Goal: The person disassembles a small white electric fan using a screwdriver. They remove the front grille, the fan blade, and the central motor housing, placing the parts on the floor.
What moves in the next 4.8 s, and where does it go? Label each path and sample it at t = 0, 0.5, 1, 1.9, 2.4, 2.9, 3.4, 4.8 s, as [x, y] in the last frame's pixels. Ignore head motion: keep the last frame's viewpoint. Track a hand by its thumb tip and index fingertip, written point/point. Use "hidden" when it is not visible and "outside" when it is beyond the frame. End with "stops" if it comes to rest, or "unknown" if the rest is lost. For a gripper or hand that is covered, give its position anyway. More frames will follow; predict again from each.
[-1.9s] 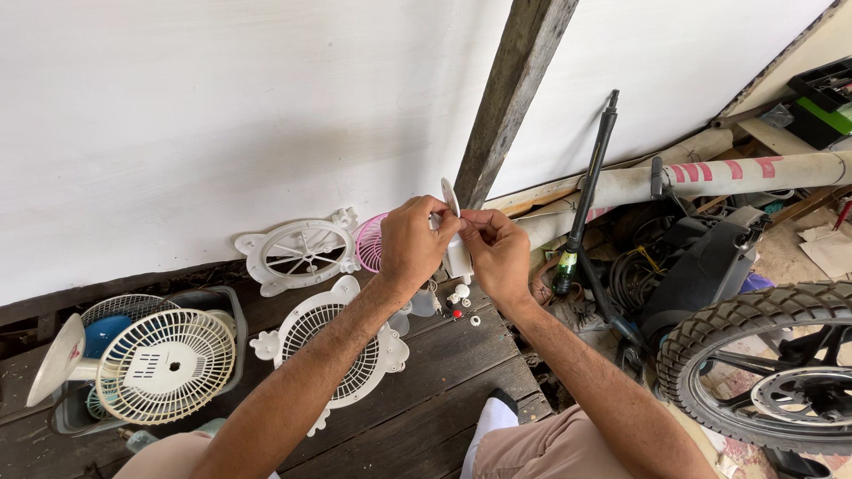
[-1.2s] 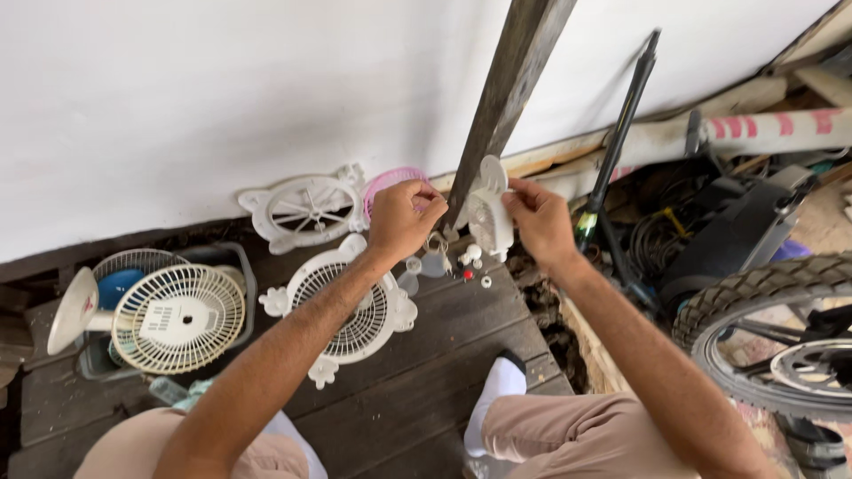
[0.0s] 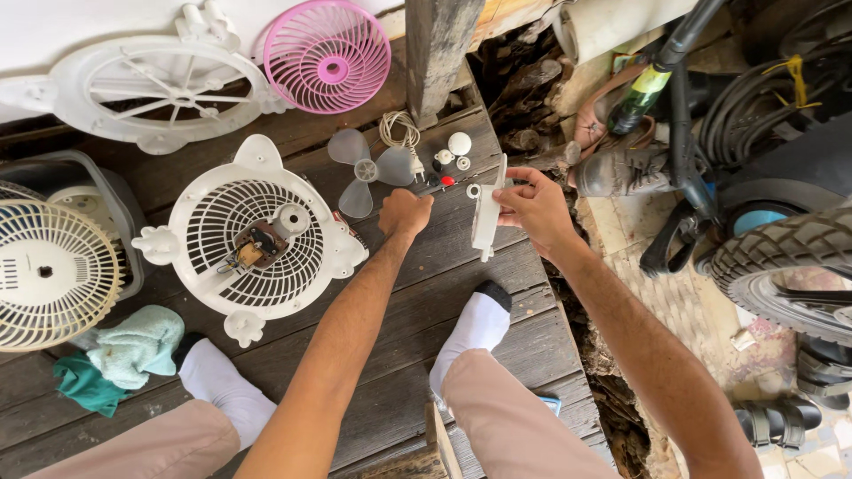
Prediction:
white vented plastic motor cover: [487, 210] [465, 206] [471, 224] [450, 213] stops
red-handled screwdriver: [349, 229] [349, 229] [349, 229] [349, 229] hidden hidden hidden [397, 165]
left hand: [430, 199]/[419, 205] [456, 205]/[444, 190] [456, 232]/[451, 220] [443, 228]/[436, 205] [319, 225]/[321, 217] [231, 251]/[227, 242] [275, 271]/[259, 249] [265, 271]/[257, 261]
right hand: [496, 193]/[501, 175] [491, 191]/[511, 167] [504, 209]/[507, 202] [504, 168]/[504, 161] [423, 208]/[417, 191] [330, 264]/[323, 248] [380, 248]/[390, 229] [423, 188]/[418, 171]

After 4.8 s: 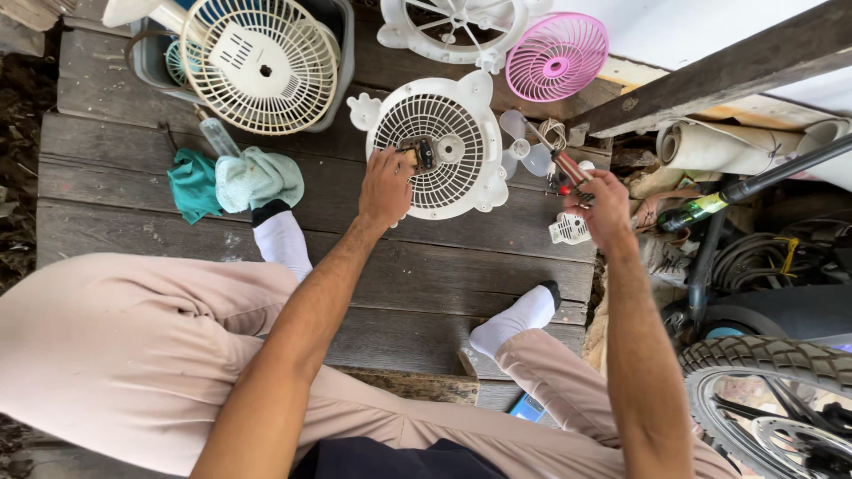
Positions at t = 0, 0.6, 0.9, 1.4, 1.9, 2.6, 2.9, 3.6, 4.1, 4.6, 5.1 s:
red-handled screwdriver: [564, 162] [463, 148] [456, 144] [459, 143] [436, 137] hidden hidden [424, 118] stops
white fan grille with motor: [430, 149] [443, 147] [449, 150] stops
left hand: [408, 183]/[409, 171] [431, 169]/[423, 134] [437, 166]/[429, 137] [441, 166]/[433, 139] stops
right hand: [586, 188]/[582, 175] [467, 152]/[475, 146] [460, 148]/[467, 143] [463, 146]/[469, 144] [441, 132]/[456, 157] [442, 133]/[459, 142] [451, 134]/[460, 137] [420, 131]/[413, 102] [420, 136]/[409, 97] [420, 123]/[393, 102] [410, 128]/[399, 100]

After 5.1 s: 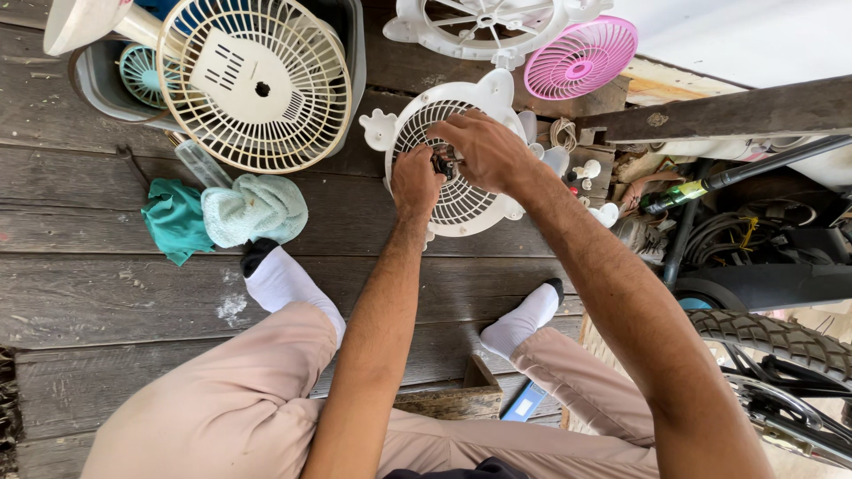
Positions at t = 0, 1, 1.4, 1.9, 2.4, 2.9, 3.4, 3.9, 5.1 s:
left hand: [444, 180]/[428, 151] [444, 180]/[428, 152] [443, 179]/[428, 151] [443, 178]/[428, 150] [444, 178]/[429, 149] [442, 176]/[430, 149] [433, 161]/[430, 151] stops
right hand: [434, 161]/[419, 129] [437, 149]/[423, 125] [446, 161]/[429, 119] [437, 146]/[417, 118] [443, 149]/[436, 135] [450, 156]/[458, 143] [448, 151]/[440, 129] [440, 162]/[441, 126] [436, 182]/[436, 142]

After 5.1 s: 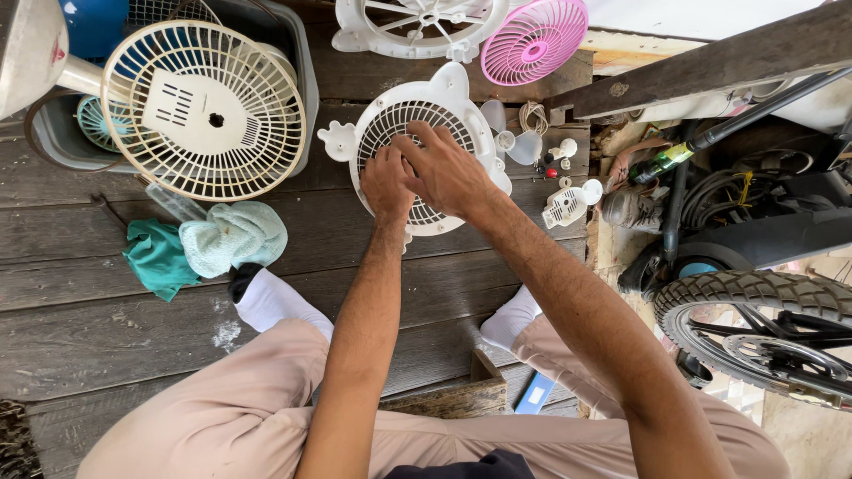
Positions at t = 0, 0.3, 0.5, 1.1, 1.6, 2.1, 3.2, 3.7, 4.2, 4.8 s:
red-handled screwdriver: hidden hidden hidden hidden hidden [431, 161] [484, 192] [525, 185] [624, 203] [609, 199]
left hand: [405, 159]/[398, 154] [405, 161]/[395, 154] [408, 160]/[396, 152] [410, 163]/[395, 156] [412, 164]/[397, 154] [404, 164]/[393, 149] [390, 161]/[383, 151] [418, 155]/[419, 156] [537, 203]/[528, 203] [539, 190]/[536, 185]
right hand: [404, 181]/[397, 142] [406, 154]/[390, 132] [406, 181]/[414, 148] [408, 159]/[392, 136] [420, 163]/[400, 140] [431, 163]/[453, 160] [481, 193]/[495, 187] [543, 184]/[541, 184] [646, 206]/[635, 206] [627, 198]/[613, 203]

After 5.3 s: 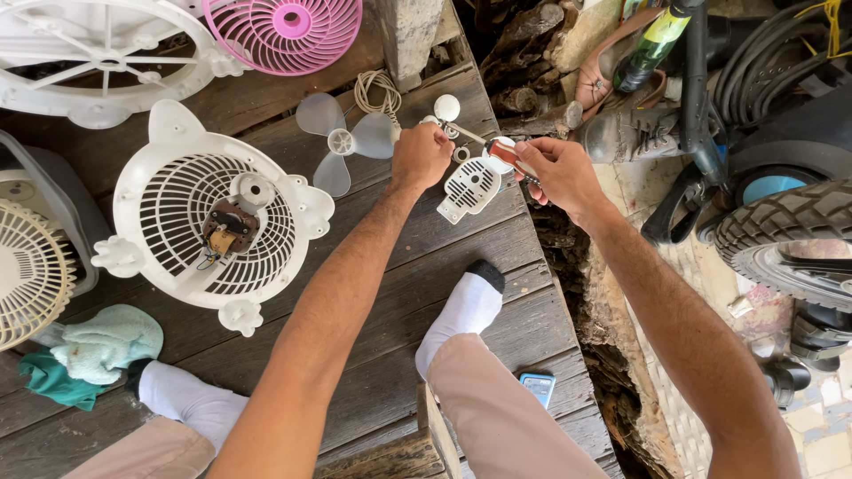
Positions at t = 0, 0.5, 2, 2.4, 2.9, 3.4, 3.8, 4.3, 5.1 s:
red-handled screwdriver: [501, 153] [498, 165] [251, 272] [237, 253] [254, 237] [253, 236] [256, 232] [250, 245] [262, 237]
white fan grille with motor: [213, 218] [213, 218] [241, 210] [252, 203] [262, 195] [266, 193] stops
left hand: [452, 145]/[447, 146] [434, 152]/[429, 144] [257, 250]/[233, 218] [271, 237]/[248, 200] [266, 219]/[257, 193] [266, 218]/[261, 191] [268, 217]/[263, 190] [286, 217]/[262, 191] [277, 211]/[262, 185]
right hand: [519, 146]/[512, 156] [519, 163]/[513, 165] [251, 290]/[258, 258] [231, 263]/[250, 246] [251, 244]/[272, 233] [246, 240]/[270, 230] [250, 236]/[274, 228] [253, 257]/[265, 244] [273, 235]/[288, 232]

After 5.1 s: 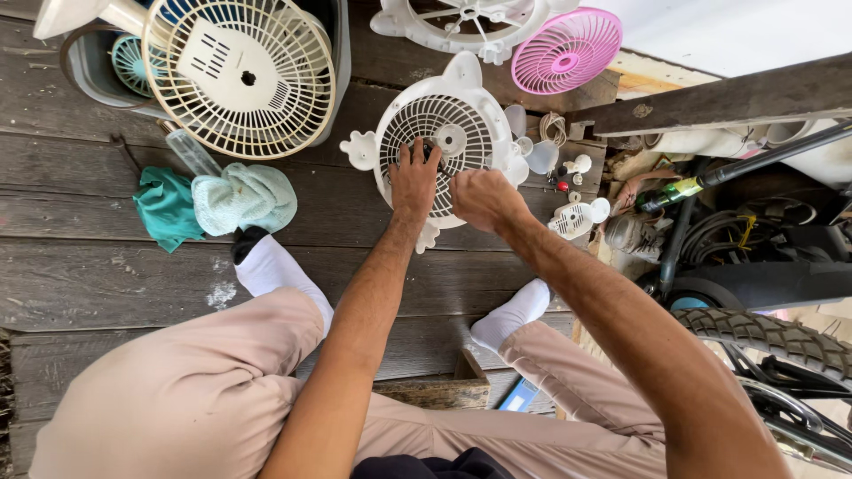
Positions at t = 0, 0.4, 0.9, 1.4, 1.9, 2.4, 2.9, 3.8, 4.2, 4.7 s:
left hand: [433, 170]/[437, 145] [433, 168]/[437, 146] [434, 170]/[436, 148] [430, 171]/[435, 151] [437, 179]/[436, 150] [440, 180]/[436, 151] [441, 183]/[435, 152] [439, 183]/[434, 155] [438, 186]/[432, 155] [437, 181]/[440, 170]
right hand: [466, 186]/[476, 189] [465, 190]/[471, 196] [459, 186]/[461, 163] [461, 190]/[470, 164] [459, 188]/[455, 161] [467, 193]/[477, 174] [460, 187]/[474, 174] [446, 198]/[463, 164] [455, 197]/[471, 181] [463, 196]/[468, 176]

